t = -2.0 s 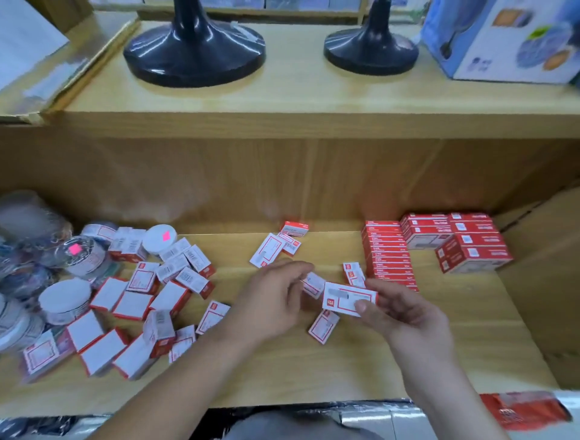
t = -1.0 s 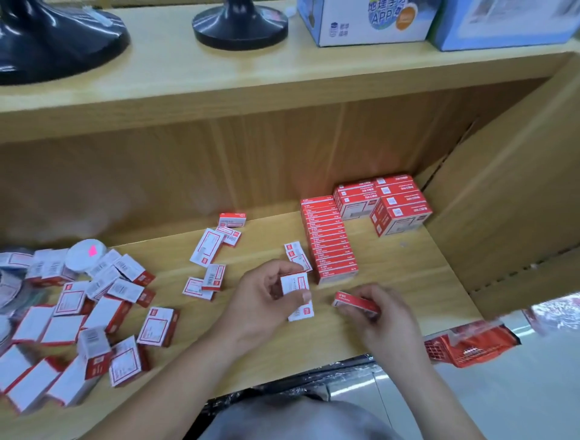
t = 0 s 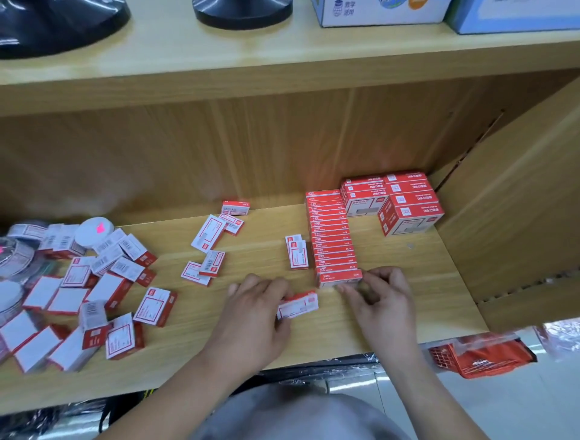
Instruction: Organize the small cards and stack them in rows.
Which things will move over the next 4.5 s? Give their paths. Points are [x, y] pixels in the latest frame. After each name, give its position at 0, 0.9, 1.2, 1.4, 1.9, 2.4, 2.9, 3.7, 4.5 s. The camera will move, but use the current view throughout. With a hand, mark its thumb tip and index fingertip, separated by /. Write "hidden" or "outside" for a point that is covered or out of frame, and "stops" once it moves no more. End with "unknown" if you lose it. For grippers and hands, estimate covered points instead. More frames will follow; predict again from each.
small red and white staple box: [298, 305] [342, 287] [341, 289] [317, 285] stops
small red and white staple box: [208, 233] [208, 233] [208, 233] [208, 233] [214, 241] [213, 258] [213, 258] [264, 259] [235, 256]
tiny red and white staple box: [298, 255] [298, 255] [298, 255] [298, 255] [293, 256] [255, 257] [250, 258] hidden [207, 274]
tiny red and white staple box: [293, 240] [293, 240] [293, 240] [293, 240] [279, 242] [265, 243] [251, 244] hidden hidden
tiny red and white staple box: [212, 262] [212, 262] [212, 262] [211, 263] [208, 267] [180, 290] stops
left hand: [285, 322]/[288, 305] [329, 292]/[325, 286] [314, 296]/[315, 287] [243, 262]/[238, 250] [235, 283]/[224, 243] [201, 327]/[196, 293] [188, 314]/[200, 286] [255, 267]/[254, 259] [204, 292]/[209, 279]
right hand: [342, 287]/[348, 274] [355, 290]/[348, 278] [369, 286]/[363, 277] [320, 263]/[319, 252] [299, 254]/[281, 240] [244, 282]/[232, 241] [247, 279]/[241, 254] [315, 243]/[310, 232] [208, 268]/[211, 255]

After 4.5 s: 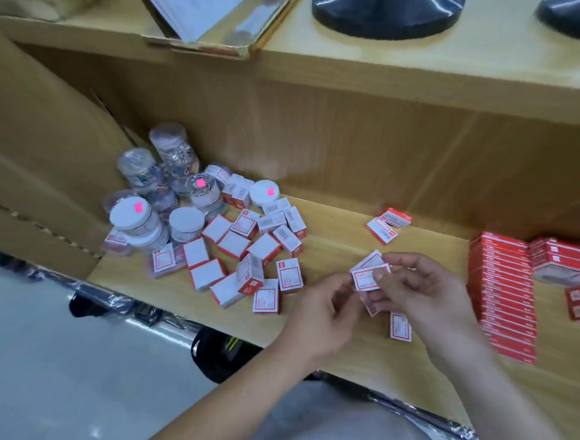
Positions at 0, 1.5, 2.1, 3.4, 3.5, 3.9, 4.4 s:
small red and white staple box: [366, 263] [366, 263] [367, 265] [412, 294] [409, 306] [402, 315] [504, 365]
tiny red and white staple box: [372, 278] [514, 306] [495, 291] [376, 267] stops
tiny red and white staple box: [372, 304] [385, 296] [382, 314] stops
left hand: [360, 294]/[368, 282] [391, 307]/[394, 284] [379, 281]/[362, 271] [405, 325]/[406, 296] [402, 319]/[394, 294] [386, 317]/[387, 306] [477, 375]/[468, 364]
right hand: [378, 274]/[382, 262] [533, 301]/[536, 288] [512, 287]/[512, 275] [424, 281]/[422, 270] [412, 293]/[409, 278] [407, 341]/[413, 334] [515, 383]/[522, 367]

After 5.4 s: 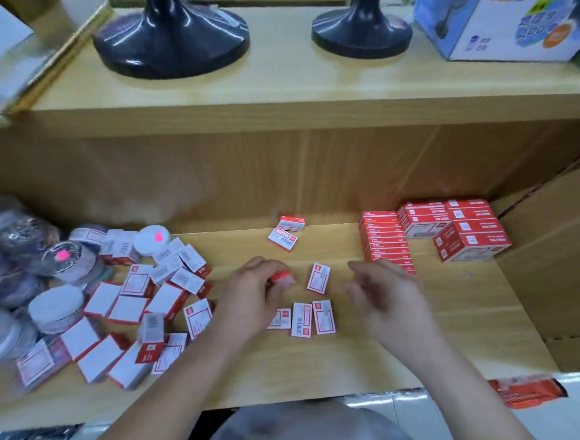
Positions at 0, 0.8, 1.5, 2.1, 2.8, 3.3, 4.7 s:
tiny red and white staple box: [282, 279] [290, 260] [291, 263] hidden hidden hidden [292, 263]
tiny red and white staple box: [319, 278] [334, 260] [330, 249] [328, 248] [323, 249] [325, 253] [328, 232]
left hand: [280, 285]/[288, 275] [277, 267]/[282, 249] [281, 267]/[296, 239] [315, 258]/[309, 249] [310, 254]/[304, 248] [305, 254]/[303, 248] [268, 259]/[276, 250]
right hand: [347, 284]/[346, 269] [331, 255]/[325, 236] [327, 251]/[328, 236] [328, 249]/[328, 231] [326, 250]/[327, 231] [329, 258]/[330, 241] [337, 239]/[336, 233]

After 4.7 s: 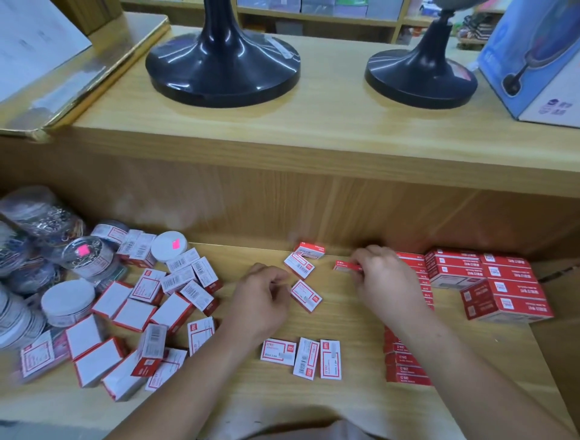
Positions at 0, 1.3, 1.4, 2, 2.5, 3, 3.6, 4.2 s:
tiny red and white staple box: [311, 249] [365, 276] [372, 279] [366, 281] [369, 277] [352, 284] [360, 261] [368, 261]
tiny red and white staple box: [348, 267] [371, 258] stops
left hand: [282, 286]/[291, 278] [343, 277]/[351, 273] [352, 286]/[354, 277] [344, 271]/[357, 280] [362, 289]/[357, 285] [346, 288]/[353, 280] [358, 267]/[337, 271] [291, 259]/[299, 254]
right hand: [357, 276]/[357, 270] [387, 278]/[381, 267] [393, 273]/[387, 264] [385, 269]/[374, 275] [372, 285]/[376, 267] [394, 280]/[390, 272] [420, 282]/[415, 276] [382, 289]/[379, 285]

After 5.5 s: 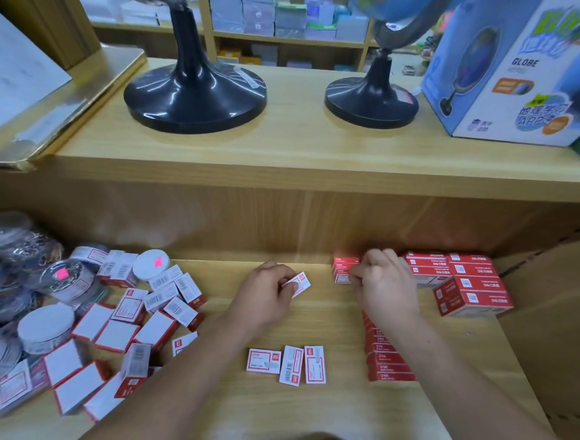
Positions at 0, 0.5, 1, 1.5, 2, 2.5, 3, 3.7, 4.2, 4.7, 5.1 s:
tiny red and white staple box: [314, 365] [314, 365] [314, 365] [314, 365] [314, 365] [318, 365] [339, 296] [350, 285] stops
tiny red and white staple box: [297, 284] [312, 292] [352, 293] [348, 281] stops
tiny red and white staple box: [292, 366] [292, 366] [292, 366] [292, 366] [292, 366] [292, 366] [292, 366] [292, 366] [292, 366] [295, 366] [307, 360]
tiny red and white staple box: [264, 361] [264, 361] [264, 361] [264, 361] [264, 361] [270, 360] [270, 324] [334, 299] [350, 294] stops
left hand: [291, 285]/[295, 280] [302, 296]/[309, 285] [336, 291]/[339, 285] [336, 288]/[331, 284] [308, 294]/[315, 292] [295, 382]/[291, 340] [282, 334]/[266, 322] [330, 307]/[325, 303] [349, 298]/[337, 304] [305, 372]/[299, 343] [314, 379]/[312, 350]
right hand: [362, 288]/[356, 285] [363, 278]/[363, 270] [366, 286]/[363, 280] [403, 286]/[396, 276] [346, 340]/[341, 330] [311, 378]/[310, 359] [337, 306]/[338, 293] [373, 291]/[378, 284] [367, 307]/[370, 289] [348, 351]/[339, 344] [315, 368]/[310, 356]

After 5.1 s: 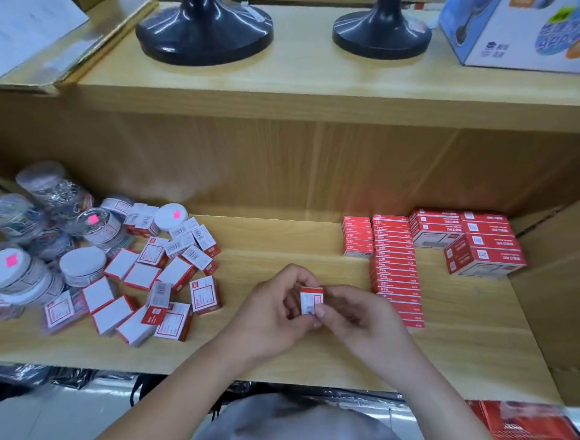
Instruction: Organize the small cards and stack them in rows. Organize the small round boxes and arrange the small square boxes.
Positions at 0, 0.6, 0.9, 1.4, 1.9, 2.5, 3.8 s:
small red and white staple box: [411, 324] [411, 324] [411, 324] [411, 324] [411, 324] [411, 327] [328, 364]
tiny red and white staple box: [312, 301] [335, 282] [341, 279] [356, 256] stops
square red and white box: [205, 294] [205, 294] [205, 294] [205, 294] [205, 294] [205, 294] [181, 302]
left hand: [318, 317]/[316, 291] [321, 291]/[324, 277] [328, 285]/[330, 274] [347, 260]/[342, 256] [350, 261]/[347, 260] [391, 329]/[374, 286] [91, 352]/[100, 339]
right hand: [318, 308]/[314, 298] [356, 296]/[357, 269] [359, 286]/[355, 277] [413, 277]/[411, 269] [417, 313]/[427, 287] [408, 333]/[405, 298] [152, 343]/[162, 304]

